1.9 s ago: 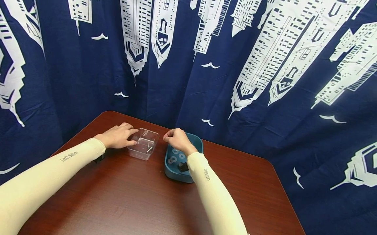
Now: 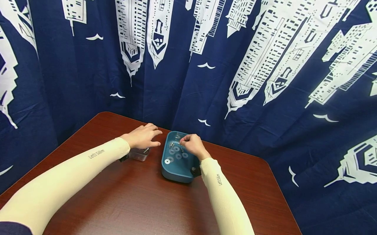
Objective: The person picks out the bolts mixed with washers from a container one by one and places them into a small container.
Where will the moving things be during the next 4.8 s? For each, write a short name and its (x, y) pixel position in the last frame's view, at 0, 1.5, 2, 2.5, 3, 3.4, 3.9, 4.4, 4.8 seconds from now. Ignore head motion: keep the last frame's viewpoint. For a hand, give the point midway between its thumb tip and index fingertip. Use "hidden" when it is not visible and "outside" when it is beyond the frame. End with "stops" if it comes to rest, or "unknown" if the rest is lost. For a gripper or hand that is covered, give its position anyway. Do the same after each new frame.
left hand: (165, 139) (173, 142) stops
right hand: (185, 143) (186, 145) (184, 148) (184, 149) (184, 149) stops

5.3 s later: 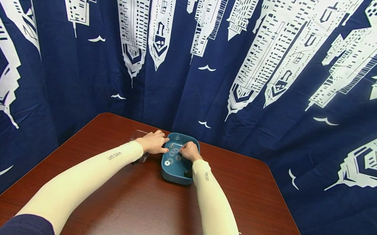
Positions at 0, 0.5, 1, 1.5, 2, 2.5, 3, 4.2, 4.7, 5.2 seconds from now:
small silver bolt: (180, 151) (180, 149) (181, 147) (179, 145) (178, 144) (174, 142) (170, 140) (160, 139) (155, 138) (152, 138)
left hand: (173, 145) (173, 145) (172, 145) (170, 144) (165, 141) (161, 139) (155, 138) (142, 135) (139, 136) (136, 138)
right hand: (185, 152) (185, 149) (186, 147) (184, 145) (183, 144) (179, 142) (175, 140) (165, 138) (160, 138) (156, 138)

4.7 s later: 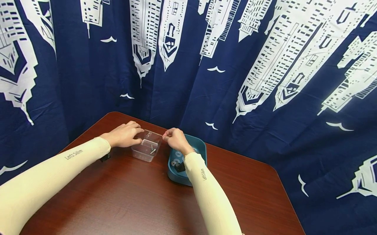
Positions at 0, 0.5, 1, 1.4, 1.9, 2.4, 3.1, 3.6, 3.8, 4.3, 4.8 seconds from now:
small silver bolt: (163, 138) (160, 138) (156, 137) (154, 138) (151, 138) hidden hidden hidden hidden hidden hidden
left hand: (147, 136) (144, 137) (143, 139) (144, 139) (144, 139) (144, 139) (144, 139) (144, 140) (145, 140) (150, 139) (160, 139)
right hand: (168, 138) (164, 138) (161, 138) (159, 139) (155, 139) (159, 139) (168, 139) (175, 138) (177, 139) (182, 139) (186, 140)

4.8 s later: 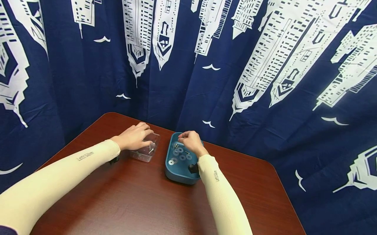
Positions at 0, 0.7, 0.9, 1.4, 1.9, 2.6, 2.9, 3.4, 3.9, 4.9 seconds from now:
left hand: (156, 138) (167, 139) (170, 140) (177, 142) stops
right hand: (183, 139) (187, 142) (188, 143) (189, 145) (188, 146) (187, 151) (189, 152) stops

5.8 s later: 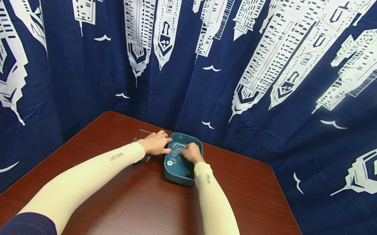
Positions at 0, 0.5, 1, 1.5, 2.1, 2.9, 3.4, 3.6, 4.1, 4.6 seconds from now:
small silver bolt: (181, 153) (182, 149) (182, 144) (178, 140) (173, 135) (161, 134) (155, 134) (153, 134) (151, 135) (150, 136)
left hand: (176, 146) (176, 146) (176, 145) (175, 144) (165, 138) (151, 133) (145, 132) (143, 132) (139, 135) (139, 137)
right hand: (188, 153) (189, 150) (187, 146) (183, 139) (176, 135) (165, 133) (159, 134) (157, 133) (155, 134) (155, 135)

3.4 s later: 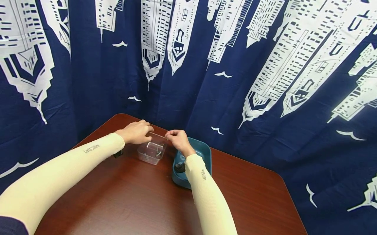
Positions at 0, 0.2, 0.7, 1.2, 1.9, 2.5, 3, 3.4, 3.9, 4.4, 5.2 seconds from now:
small silver bolt: (166, 137) (164, 137) (162, 138) (161, 138) (152, 155) (152, 155) (152, 155) (152, 155) (152, 155) (152, 155) hidden
left hand: (156, 135) (154, 135) (150, 137) (150, 139) (151, 139) (151, 139) (151, 139) (150, 139) (151, 139) (151, 139) (172, 143)
right hand: (170, 137) (168, 136) (166, 137) (165, 138) (170, 137) (185, 136) (189, 143) (191, 145) (191, 147) (189, 150) (189, 150)

